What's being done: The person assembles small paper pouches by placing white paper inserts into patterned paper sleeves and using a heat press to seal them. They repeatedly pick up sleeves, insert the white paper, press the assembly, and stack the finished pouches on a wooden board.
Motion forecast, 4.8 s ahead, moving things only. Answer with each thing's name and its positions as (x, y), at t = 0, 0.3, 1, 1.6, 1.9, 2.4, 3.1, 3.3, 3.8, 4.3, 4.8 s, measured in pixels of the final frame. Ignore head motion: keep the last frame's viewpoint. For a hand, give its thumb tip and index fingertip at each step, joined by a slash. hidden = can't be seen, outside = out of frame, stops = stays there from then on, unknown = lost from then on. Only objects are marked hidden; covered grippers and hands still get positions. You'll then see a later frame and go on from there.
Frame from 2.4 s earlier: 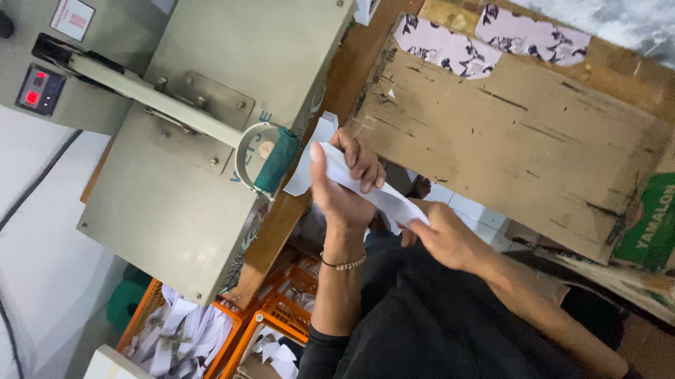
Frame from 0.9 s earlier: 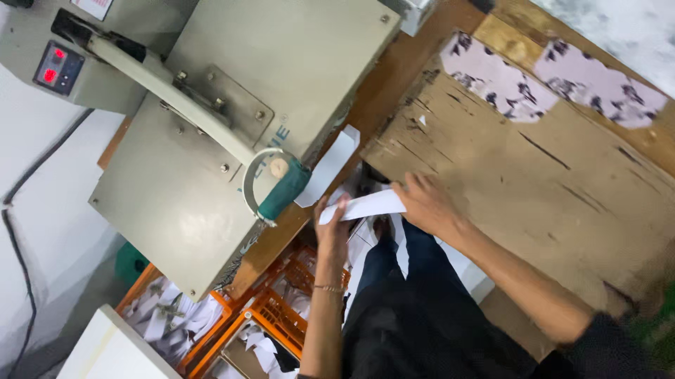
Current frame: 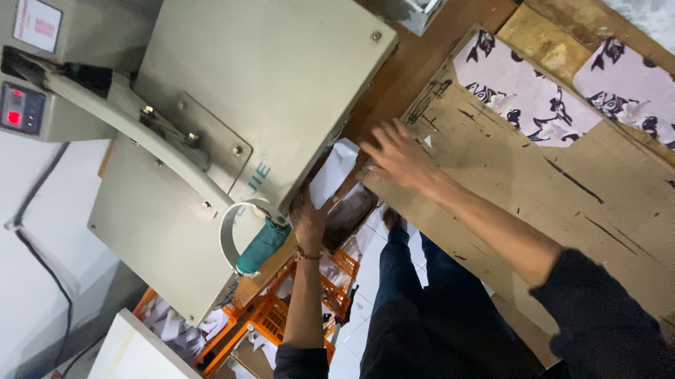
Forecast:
white strip: hidden (333, 183) (457, 206) (523, 113) (519, 100) (520, 96) stops
pink floral sleeve piece: (631, 89) (631, 89) (631, 89) (631, 89) (631, 89) (631, 89) (631, 89) (631, 89) (631, 89) (631, 89) (663, 99)
left hand: (338, 200)/(306, 181) (332, 205)/(309, 187) (424, 203)/(444, 188) (480, 78)/(474, 83) (466, 70)/(460, 74) (469, 63)/(463, 66) (468, 63)/(462, 66) (468, 65)/(461, 69) (467, 67)/(459, 70) (487, 92)/(479, 87) (551, 110)/(540, 79)
right hand: (368, 168)/(361, 142) (433, 191)/(438, 163) (479, 220)/(475, 189) (557, 155)/(565, 155) (560, 132)/(580, 123) (563, 132)/(589, 129) (565, 131)/(591, 132) (565, 131)/(590, 133) (566, 129)/(588, 131) (595, 81)/(620, 65) (618, 79)/(626, 76)

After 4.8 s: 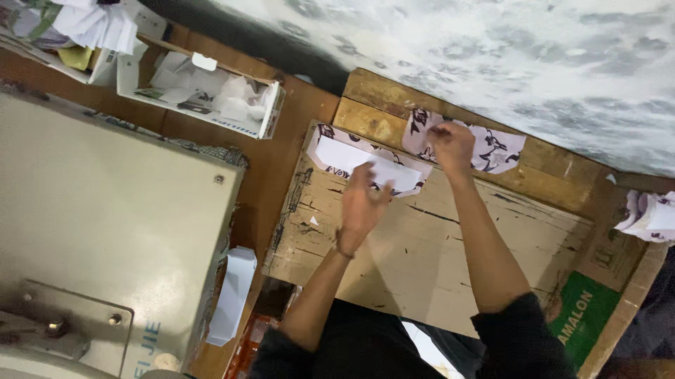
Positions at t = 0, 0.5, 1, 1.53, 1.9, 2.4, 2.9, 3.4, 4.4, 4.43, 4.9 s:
white strip: hidden hidden hidden hidden hidden hidden hidden (235, 276) (364, 260) (363, 253) (358, 200)
pink floral sleeve piece: (465, 142) (539, 200) (360, 206) (358, 192) (360, 191) (356, 182) stops
left hand: (391, 185)/(374, 163) (520, 209)/(541, 185) (312, 196)/(310, 198) (305, 179)/(299, 178) (307, 179)/(298, 179) (259, 270)/(223, 263) (257, 270)/(219, 261) (242, 274)/(221, 267) (328, 273)/(320, 261) (324, 262)/(314, 249) (311, 185)/(306, 179)
right hand: (432, 135)/(436, 132) (512, 197)/(530, 151) (401, 223)/(402, 215) (402, 210)/(408, 214) (404, 210)/(411, 211) (414, 243)/(423, 233) (405, 248)/(412, 232) (408, 254)/(414, 243) (397, 240)/(401, 238) (400, 238)/(404, 238) (400, 212)/(402, 211)

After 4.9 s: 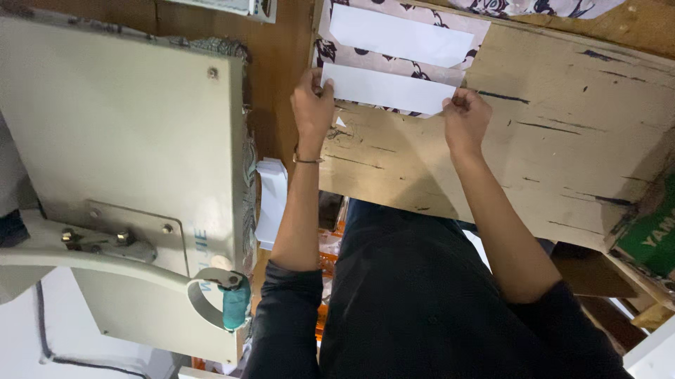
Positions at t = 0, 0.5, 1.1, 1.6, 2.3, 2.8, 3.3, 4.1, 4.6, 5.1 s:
pink floral sleeve piece: (538, 6) (538, 6) (538, 6) (538, 6) outside (605, 41) (383, 133) (383, 116) (382, 106) (382, 106)
left hand: (330, 80)/(324, 73) (326, 75)/(317, 71) (327, 75)/(318, 73) (323, 79)/(313, 77) (378, 87)/(363, 74) (597, 57)/outside (324, 117)/(321, 117) (316, 110)/(304, 107) (295, 163)/(275, 166) (289, 179)/(248, 175)
right hand: (444, 100)/(447, 97) (442, 98)/(454, 91) (445, 97)/(457, 89) (468, 47)/(478, 28) outside (571, 60)/(596, 24) (427, 146)/(433, 143) (439, 123)/(448, 128) (459, 129)/(469, 124) (458, 139)/(464, 134)

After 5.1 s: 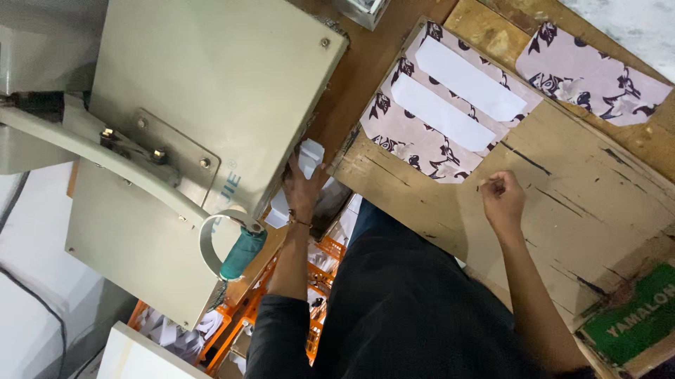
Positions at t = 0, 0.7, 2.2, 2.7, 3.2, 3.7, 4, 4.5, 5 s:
white strip: hidden (305, 167) (421, 144) stops
pink floral sleeve piece: (592, 75) (592, 75) (592, 75) (592, 75) (592, 75) (592, 75) (592, 75) (617, 76) outside
left hand: (323, 164)/(289, 147) (313, 176)/(305, 170) (372, 122)/(370, 120) (372, 121)/(370, 120) (373, 121)/(370, 120) (371, 124)/(367, 121) (386, 138)/(375, 133) (412, 120)/(405, 112) (653, 203)/outside
right hand: (483, 183)/(489, 181) (479, 185)/(483, 179) (456, 173)/(457, 179) (456, 173)/(459, 178) (456, 175)/(460, 179) (493, 150)/(499, 153) (534, 69)/(541, 60) (542, 50)/(547, 47) outside

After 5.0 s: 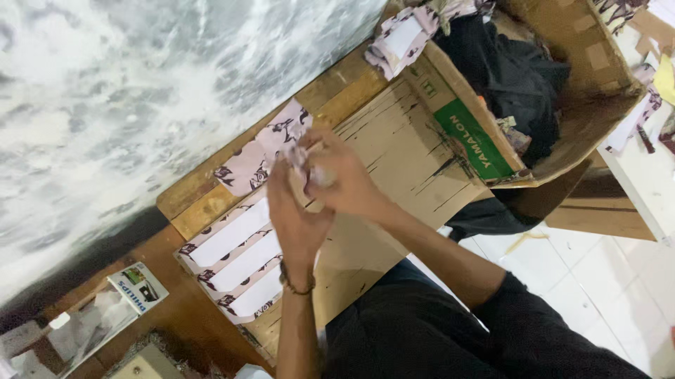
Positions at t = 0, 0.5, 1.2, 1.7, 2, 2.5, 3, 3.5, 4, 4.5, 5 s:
pink floral sleeve piece: (298, 160) (335, 312) (296, 304) (292, 301) (293, 299) (287, 295) stops
left hand: (322, 194)/(282, 166) (302, 312)/(294, 301) (259, 339)/(257, 338) (249, 338)/(246, 336) (249, 336)/(246, 337) (262, 362)/(246, 376) (264, 367)/outside (260, 378)/outside (264, 378)/outside (264, 378)/outside outside
right hand: (310, 183)/(311, 172) (374, 300)/(364, 283) (332, 270)/(333, 263) (328, 265)/(334, 263) (329, 261)/(334, 260) (339, 255)/(338, 247) (344, 257)/(340, 250) (341, 262)/(338, 256) (340, 265)/(336, 259) (338, 266)/(334, 262) (326, 307)/(319, 301)

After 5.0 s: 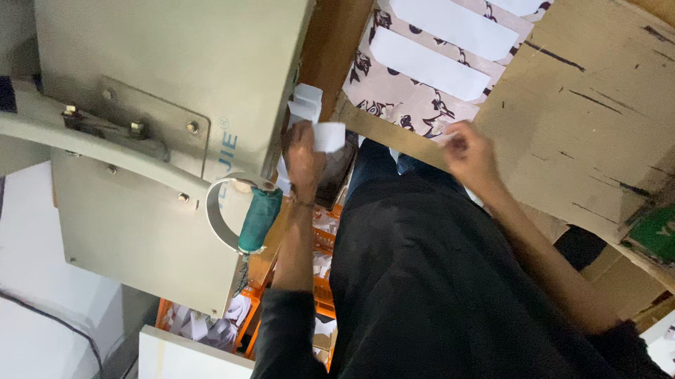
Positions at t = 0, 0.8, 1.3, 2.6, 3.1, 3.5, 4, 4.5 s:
white strip: (325, 137) (413, 123) (410, 107) (410, 105) (411, 112) stops
heat press lid with handle: (151, 134) (151, 134) (151, 134) (151, 134) (151, 134) (154, 139) (120, 191) (66, 214)
left hand: (322, 144)/(313, 124) (371, 108)/(366, 90) (362, 82)/(353, 73) (358, 81)/(351, 78) (358, 135)/(344, 127) (273, 204)/(250, 198) (82, 320)/(61, 323) (236, 267)/(231, 271)
right hand: (440, 146)/(443, 134) (453, 137)/(452, 135) (451, 128)/(456, 136) (454, 125)/(460, 132) (425, 127)/(437, 123) (261, 208)/(233, 203) (25, 327)/outside outside

